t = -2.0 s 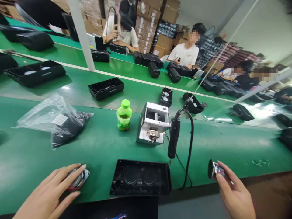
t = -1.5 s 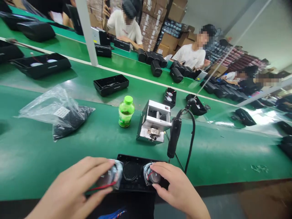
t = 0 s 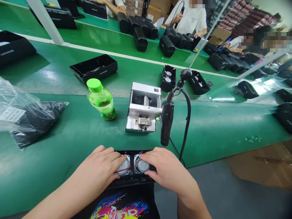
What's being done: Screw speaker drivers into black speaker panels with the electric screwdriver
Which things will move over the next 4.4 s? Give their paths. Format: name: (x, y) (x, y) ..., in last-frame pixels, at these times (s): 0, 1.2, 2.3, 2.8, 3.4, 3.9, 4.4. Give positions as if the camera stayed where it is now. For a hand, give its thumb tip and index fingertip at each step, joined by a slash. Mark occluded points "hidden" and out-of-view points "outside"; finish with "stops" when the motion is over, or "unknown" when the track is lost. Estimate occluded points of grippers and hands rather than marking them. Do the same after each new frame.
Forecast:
black electric screwdriver: (167, 123) (167, 123) (201, 116) (184, 118) (249, 183) (232, 166) (217, 156)
left hand: (113, 173)/(125, 161) (115, 170)/(125, 161) (110, 183)/(132, 151) (124, 199)/(130, 151) (136, 167)/(142, 157) (132, 165)/(141, 158) (132, 165)/(141, 159)
right hand: (146, 173)/(139, 159) (146, 177)/(139, 163) (213, 141)/(171, 106) (199, 133)/(167, 102) outside/(213, 146) (264, 187)/(204, 141) (224, 164)/(192, 138)

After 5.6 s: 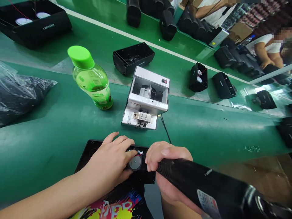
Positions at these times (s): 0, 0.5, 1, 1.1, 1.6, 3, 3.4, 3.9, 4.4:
black electric screwdriver: (208, 186) (196, 177) (224, 139) (224, 125) hidden outside outside (217, 104) hidden
left hand: (129, 167)/(135, 158) (130, 169)/(136, 156) (136, 172)/(136, 156) (136, 172)/(136, 156) (132, 169)/(137, 155) (132, 171)/(137, 158) (126, 173)/(128, 174) (133, 197)/(130, 176) (124, 183)/(128, 175)
right hand: (186, 173)/(166, 155) outside/(173, 149) unknown

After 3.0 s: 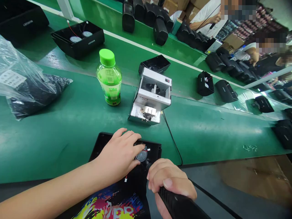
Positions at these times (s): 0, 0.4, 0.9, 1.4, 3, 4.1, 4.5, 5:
black electric screwdriver: (178, 204) (231, 183) (208, 82) (200, 154) (166, 144) (213, 191) (174, 192) (167, 183)
left hand: (138, 161)/(143, 148) (133, 161)/(136, 162) (141, 181)/(138, 163) (133, 168)/(136, 162) (132, 166)/(131, 164) (124, 151)/(127, 151) (123, 154)/(124, 152) (124, 154)/(124, 153)
right hand: (169, 186)/(164, 192) outside/(195, 157) (221, 93)/(172, 79) (232, 181)/(188, 130) (206, 183)/(153, 127) unknown

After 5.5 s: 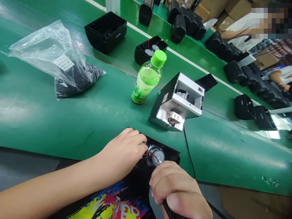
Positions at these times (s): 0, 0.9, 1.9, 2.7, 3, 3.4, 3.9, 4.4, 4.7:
black electric screwdriver: (176, 210) hidden (251, 152) (228, 149) (210, 146) (217, 149) outside outside (235, 206)
left hand: (141, 152)/(143, 154) (132, 150)/(142, 147) (133, 152)/(142, 146) (135, 150)/(142, 146) (134, 150)/(138, 147) (135, 150)/(139, 147) (133, 151)/(143, 143) (134, 152)/(141, 145) (135, 153)/(141, 147)

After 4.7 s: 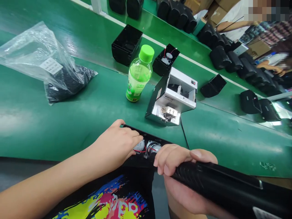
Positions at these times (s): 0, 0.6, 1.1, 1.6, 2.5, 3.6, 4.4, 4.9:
black electric screwdriver: (224, 189) (204, 192) (195, 207) hidden hidden (169, 114) (291, 123) (249, 96)
left hand: (134, 151)/(139, 144) (135, 153)/(139, 145) (134, 155)/(137, 146) (136, 151)/(138, 156) (138, 168)/(143, 161) (132, 166)/(138, 160) (122, 153)/(127, 123) (122, 152)/(127, 122)
right hand: (222, 181)/(200, 156) (178, 173)/(171, 161) (161, 175)/(160, 169) unknown

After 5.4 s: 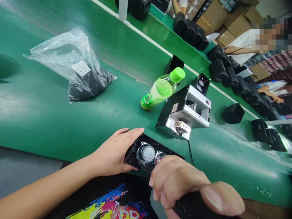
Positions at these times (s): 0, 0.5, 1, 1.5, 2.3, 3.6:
black electric screwdriver: (201, 208) (181, 190) (174, 210) outside (167, 210) outside
left hand: (135, 165)/(144, 131) (136, 168)/(145, 131) (135, 170)/(145, 130) (135, 169)/(145, 131) (135, 170)/(146, 131) (129, 160)/(142, 132)
right hand: (201, 205)/(183, 214) (176, 172)/(167, 182) (160, 186)/(152, 184) (162, 202)/(155, 185) (159, 188)/(153, 187) unknown

